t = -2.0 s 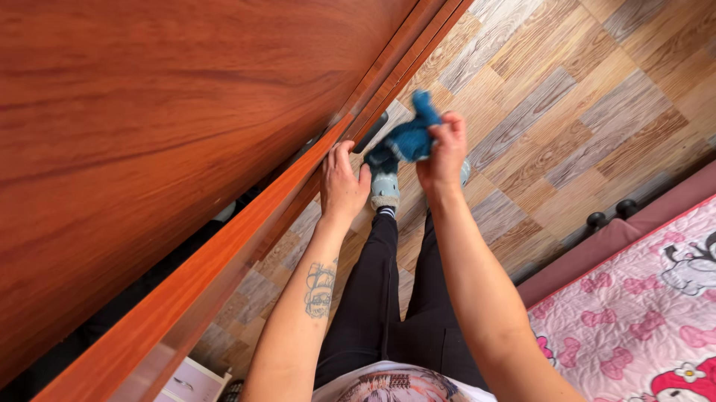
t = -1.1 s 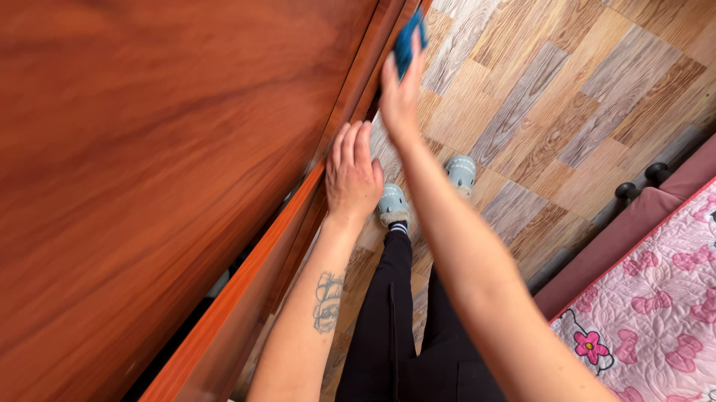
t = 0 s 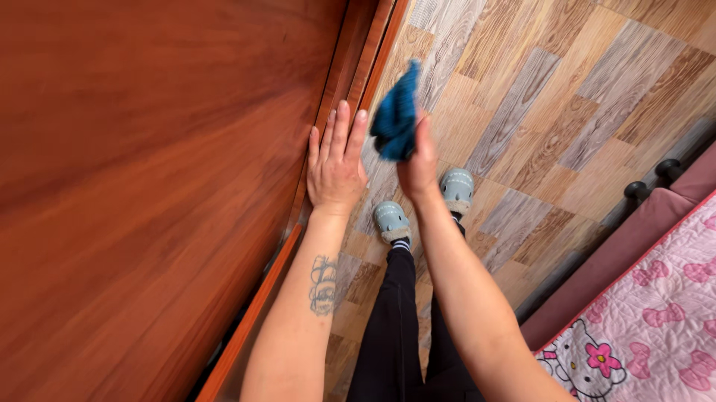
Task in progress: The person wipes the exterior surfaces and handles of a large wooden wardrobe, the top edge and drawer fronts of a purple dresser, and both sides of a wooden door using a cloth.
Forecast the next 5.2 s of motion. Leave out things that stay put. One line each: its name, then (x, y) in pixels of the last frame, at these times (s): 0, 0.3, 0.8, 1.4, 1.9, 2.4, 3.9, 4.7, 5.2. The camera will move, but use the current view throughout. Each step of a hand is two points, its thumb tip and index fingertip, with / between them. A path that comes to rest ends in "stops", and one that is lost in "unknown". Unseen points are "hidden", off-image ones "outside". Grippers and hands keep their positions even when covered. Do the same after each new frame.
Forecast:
blue cleaning cloth: (396, 114) (403, 35) (363, 138) (388, 70) (392, 61) hidden (339, 194) outside outside
left hand: (353, 147)/(360, 111) (354, 151)/(353, 114) (368, 150)/(354, 110) (365, 155)/(353, 113) (367, 157)/(356, 108) (364, 157)/(354, 107) (329, 287)/(320, 259) outside outside
right hand: (422, 117)/(398, 96) (411, 32)/(417, 8) (363, 164)/(349, 153) (398, 61)/(399, 55) (404, 56)/(409, 32) (343, 204)/(340, 193) (330, 217)/(338, 197) outside outside

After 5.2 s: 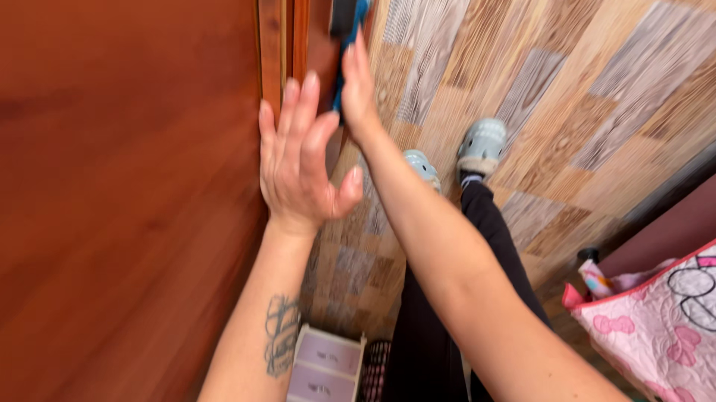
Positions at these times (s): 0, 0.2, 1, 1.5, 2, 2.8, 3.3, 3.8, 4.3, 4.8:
blue cleaning cloth: (349, 50) (350, 58) (329, 182) (361, 122) (341, 124) hidden hidden hidden hidden (353, 162)
left hand: (358, 160)/(332, 114) (355, 159)/(339, 119) (357, 155)/(341, 126) (341, 131)/(335, 98) outside outside outside outside (342, 31)/(343, 3) (321, 297)/(322, 283)
right hand: (351, 49)/(354, 19) (334, 85)/(346, 54) (330, 178)/(325, 163) (359, 136)/(374, 112) (346, 110)/(337, 103) (334, 68)/(319, 58) outside outside (349, 4)/(345, 21) (361, 157)/(366, 142)

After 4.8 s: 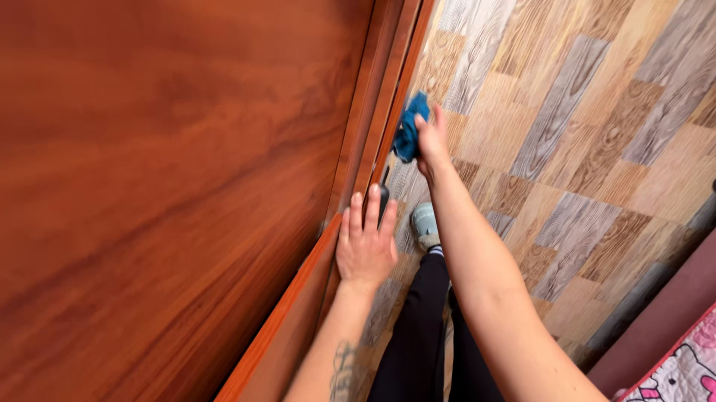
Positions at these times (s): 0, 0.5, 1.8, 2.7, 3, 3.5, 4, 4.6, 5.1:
blue cleaning cloth: (409, 128) hidden outside outside (353, 99) (316, 207) (333, 30) outside (180, 204)
left hand: (389, 225)/(396, 199) (412, 49)/outside (420, 48)/outside (426, 189)/(390, 134) (361, 261)/(326, 219) (326, 342)/(295, 294) (321, 337)/(260, 290) (293, 389)/(223, 369) outside
right hand: (420, 120)/(424, 109) (385, 129)/(371, 120) outside outside (332, 133)/(340, 109) (309, 236)/(323, 203) (314, 74)/outside outside (200, 266)/(96, 187)

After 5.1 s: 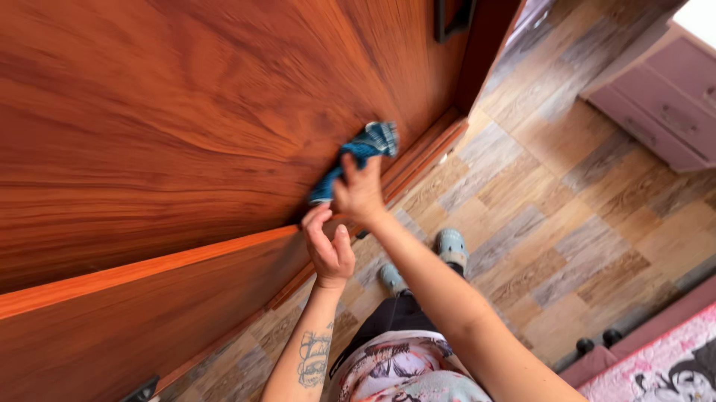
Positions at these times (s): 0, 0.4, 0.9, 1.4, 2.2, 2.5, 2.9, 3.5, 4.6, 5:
blue cleaning cloth: (356, 156) (438, 77) (290, 158) (245, 29) outside outside hidden outside outside hidden
left hand: (340, 228)/(328, 212) (335, 228)/(322, 215) (326, 248)/(293, 242) (271, 287)/(216, 299) outside outside unknown
right hand: (341, 175)/(350, 143) (413, 90)/(442, 58) (277, 196)/(255, 180) (210, 98)/outside outside outside unknown

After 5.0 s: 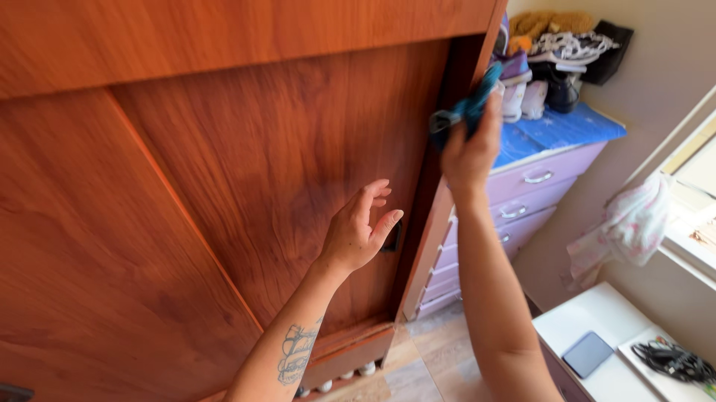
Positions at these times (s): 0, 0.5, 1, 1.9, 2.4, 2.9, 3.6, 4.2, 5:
blue cleaning cloth: (467, 109) outside outside outside outside outside outside outside (206, 270)
left hand: (400, 212)/(383, 181) (322, 112)/(282, 60) (287, 122)/(221, 69) outside outside outside outside outside outside
right hand: (462, 120)/(493, 87) outside (340, 45)/outside outside outside outside outside outside (179, 274)/(215, 253)

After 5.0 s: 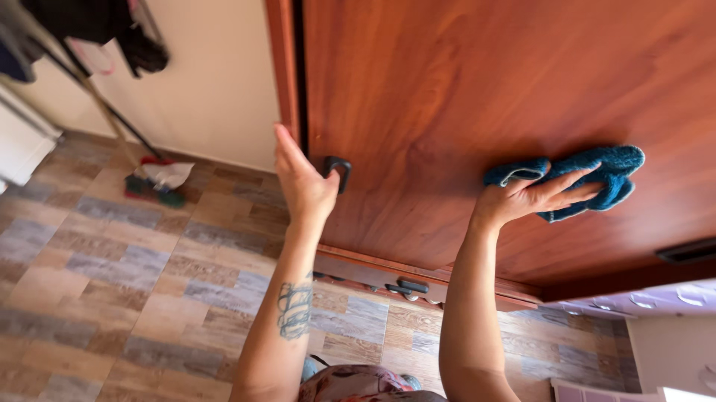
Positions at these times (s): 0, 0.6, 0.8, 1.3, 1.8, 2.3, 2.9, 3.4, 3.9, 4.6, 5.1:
blue cleaning cloth: (573, 179) (356, 137) (413, 154) (705, 85) (485, 216) (546, 177) (431, 231) (355, 211) (305, 248) (372, 265) (418, 277)
left hand: (335, 169)/(275, 126) (325, 162)/(278, 123) (332, 171)/(283, 135) (503, 227)/(507, 184) (486, 249)/(476, 220) (513, 241)/(502, 208) (382, 247)/(357, 231) (304, 205)/(289, 192) (302, 205)/(293, 195) (313, 210)/(291, 201) (381, 266)/(355, 247)
right hand: (542, 167)/(590, 168) (337, 154)/(329, 131) (384, 165)/(389, 142) (679, 73)/outside (480, 229)/(476, 214) (505, 201)/(503, 179) (426, 243)/(412, 234) (352, 224)/(338, 213) (323, 251)/(307, 244) (331, 265)/(313, 258) (422, 290)/(405, 277)

